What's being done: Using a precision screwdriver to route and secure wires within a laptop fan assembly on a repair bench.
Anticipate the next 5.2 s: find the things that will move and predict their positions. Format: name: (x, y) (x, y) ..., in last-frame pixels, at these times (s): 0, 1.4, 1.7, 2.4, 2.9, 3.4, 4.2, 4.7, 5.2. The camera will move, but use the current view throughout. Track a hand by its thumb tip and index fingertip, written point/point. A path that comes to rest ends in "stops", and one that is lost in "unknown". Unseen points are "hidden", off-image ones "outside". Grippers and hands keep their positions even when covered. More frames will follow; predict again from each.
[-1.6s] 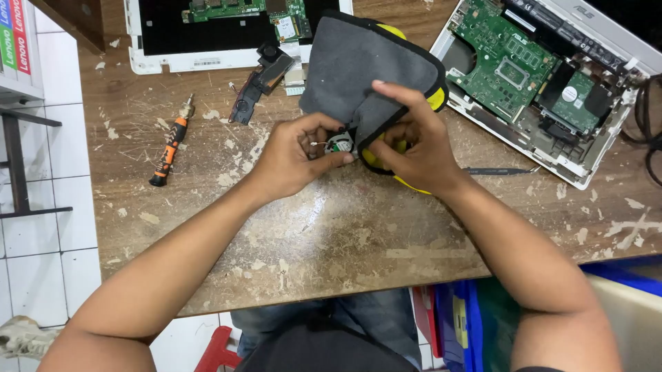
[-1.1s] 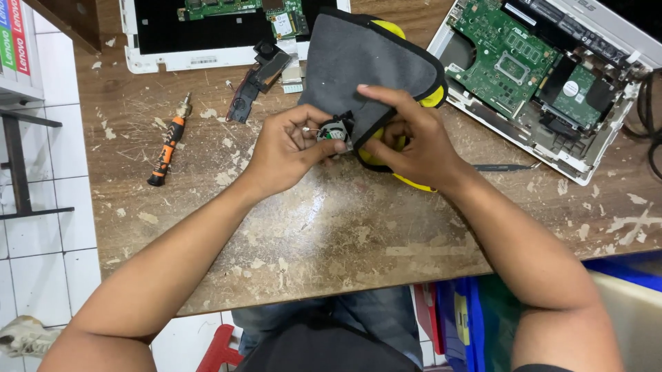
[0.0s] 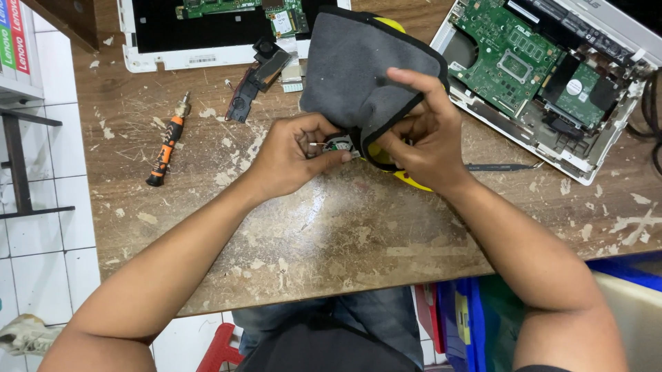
small laptop cooling fan: (341, 143) (337, 139) (334, 136) (332, 132) (329, 125) (328, 124) (330, 120) (332, 127) (335, 139)
left hand: (342, 157)/(339, 141) (347, 150)/(333, 144) (342, 149)/(326, 141) (334, 144)/(324, 131) (334, 134)/(326, 123) (332, 133)/(323, 122) (327, 126)/(321, 116) (332, 139)/(326, 125) (319, 148)/(328, 136)
right hand: (373, 128)/(398, 61) (377, 125)/(395, 71) (395, 108)/(417, 62) (362, 144)/(373, 94) (373, 130)/(369, 85) (362, 143)/(372, 87) (366, 141)/(381, 85) (386, 128)/(391, 92) (385, 120)/(394, 84)

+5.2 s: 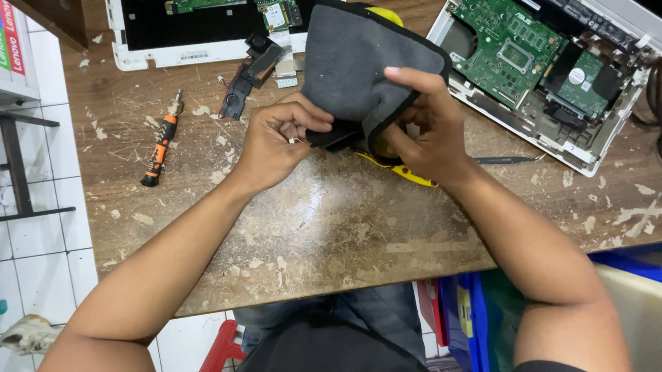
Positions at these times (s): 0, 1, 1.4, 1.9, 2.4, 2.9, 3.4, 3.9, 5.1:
small laptop cooling fan: (332, 135) (334, 142) (334, 147) (334, 145) (333, 146) (335, 148) (337, 150) (337, 149) (334, 144)
left hand: (316, 144)/(324, 132) (339, 152)/(333, 135) (342, 158)/(337, 140) (342, 156)/(337, 138) (338, 157)/(333, 137) (339, 157)/(335, 139) (342, 158)/(337, 141) (342, 156)/(339, 139) (337, 154)/(333, 136)
right hand: (382, 115)/(391, 77) (370, 139)/(358, 100) (368, 142)/(361, 106) (365, 143)/(357, 104) (367, 143)/(354, 106) (371, 150)/(343, 110) (374, 150)/(343, 110) (369, 148)/(349, 113) (369, 144)/(351, 102)

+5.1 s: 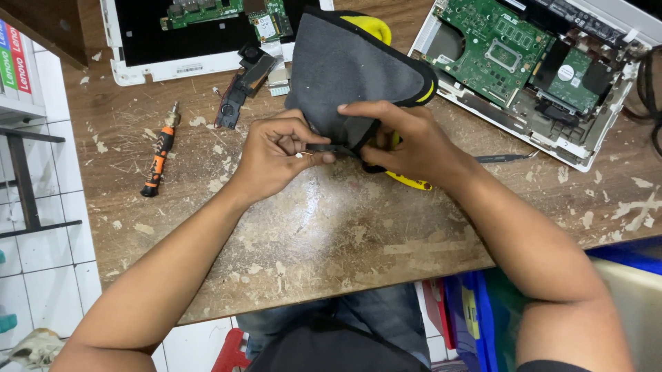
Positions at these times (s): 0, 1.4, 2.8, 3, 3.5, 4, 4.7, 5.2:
left hand: (330, 159)/(326, 141) (335, 155)/(330, 141) (319, 144)/(308, 142) (321, 144)/(307, 141) (322, 144)/(306, 143) (323, 147)/(311, 146) (317, 141)/(304, 140) (311, 151)/(302, 150)
right hand: (361, 147)/(341, 107) (364, 144)/(344, 99) (377, 126)/(371, 89) (365, 135)/(354, 86) (358, 139)/(349, 78) (359, 139)/(345, 99) (373, 127)/(358, 88) (358, 140)/(347, 91)

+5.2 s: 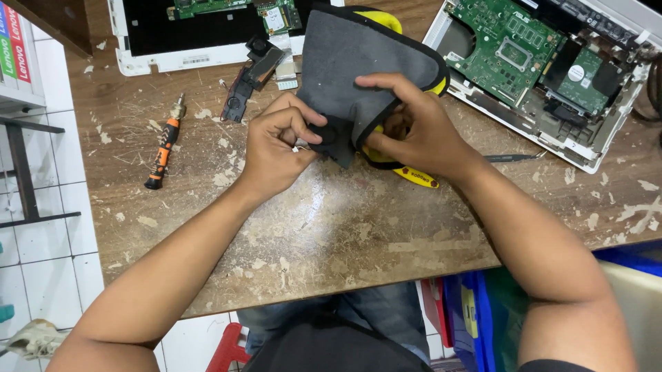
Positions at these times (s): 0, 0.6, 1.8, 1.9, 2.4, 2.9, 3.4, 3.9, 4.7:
small laptop cooling fan: (330, 138) (332, 142) (344, 136) (345, 141) (349, 148) (350, 150) (348, 147) (347, 140) (340, 129)
left hand: (317, 146)/(309, 145) (322, 146)/(321, 144) (311, 137)/(332, 99) (329, 139)/(340, 116) (339, 146)/(342, 128) (341, 148)/(342, 130) (337, 144)/(340, 127) (333, 138)/(327, 136) (324, 126)/(328, 111)
right hand: (366, 136)/(356, 86) (369, 146)/(351, 87) (371, 121)/(372, 83) (366, 122)/(366, 87) (367, 126)/(367, 92) (371, 125)/(385, 100) (369, 123)/(389, 97) (381, 113)/(400, 91) (389, 108)/(404, 72)

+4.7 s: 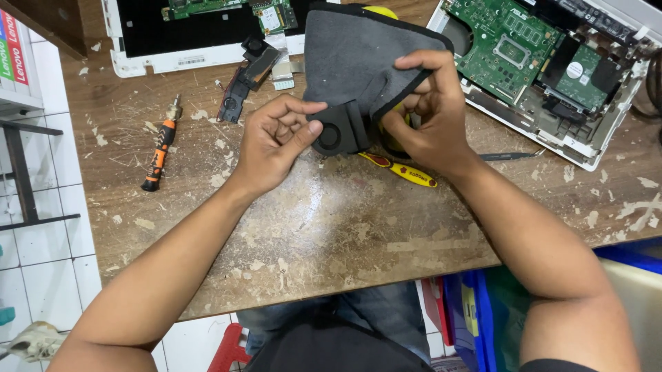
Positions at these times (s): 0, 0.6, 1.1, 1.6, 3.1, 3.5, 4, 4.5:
small laptop cooling fan: (337, 129) (336, 137) (335, 140) (340, 138) (333, 137) (337, 138) (331, 143) (335, 138)
left hand: (321, 126)/(324, 111) (324, 131)/(329, 110) (341, 151)/(336, 108) (332, 145)/(327, 108) (337, 147)/(327, 107) (340, 153)/(339, 110) (328, 137)/(328, 102) (332, 142)/(324, 97)
right hand: (386, 108)/(401, 71) (375, 120)/(387, 64) (360, 139)/(352, 78) (375, 110)/(367, 75) (350, 142)/(341, 120) (353, 136)/(344, 111) (352, 150)/(339, 116) (350, 133)/(343, 117)

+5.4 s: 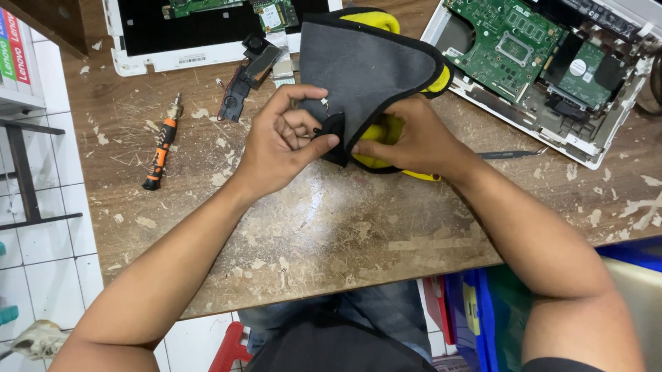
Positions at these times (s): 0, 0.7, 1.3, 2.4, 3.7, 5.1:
small laptop cooling fan: (332, 139) (338, 137) (327, 141) (321, 129) (326, 135) (322, 126)
left hand: (334, 140)/(323, 91) (334, 139)/(322, 90) (338, 142)/(336, 126) (332, 135)/(330, 120) (345, 152)/(333, 145) (335, 139)/(325, 134)
right hand: (347, 148)/(341, 117) (359, 119)/(370, 137) (350, 142)/(337, 116) (357, 123)/(359, 98) (353, 129)/(351, 105) (371, 106)/(374, 68)

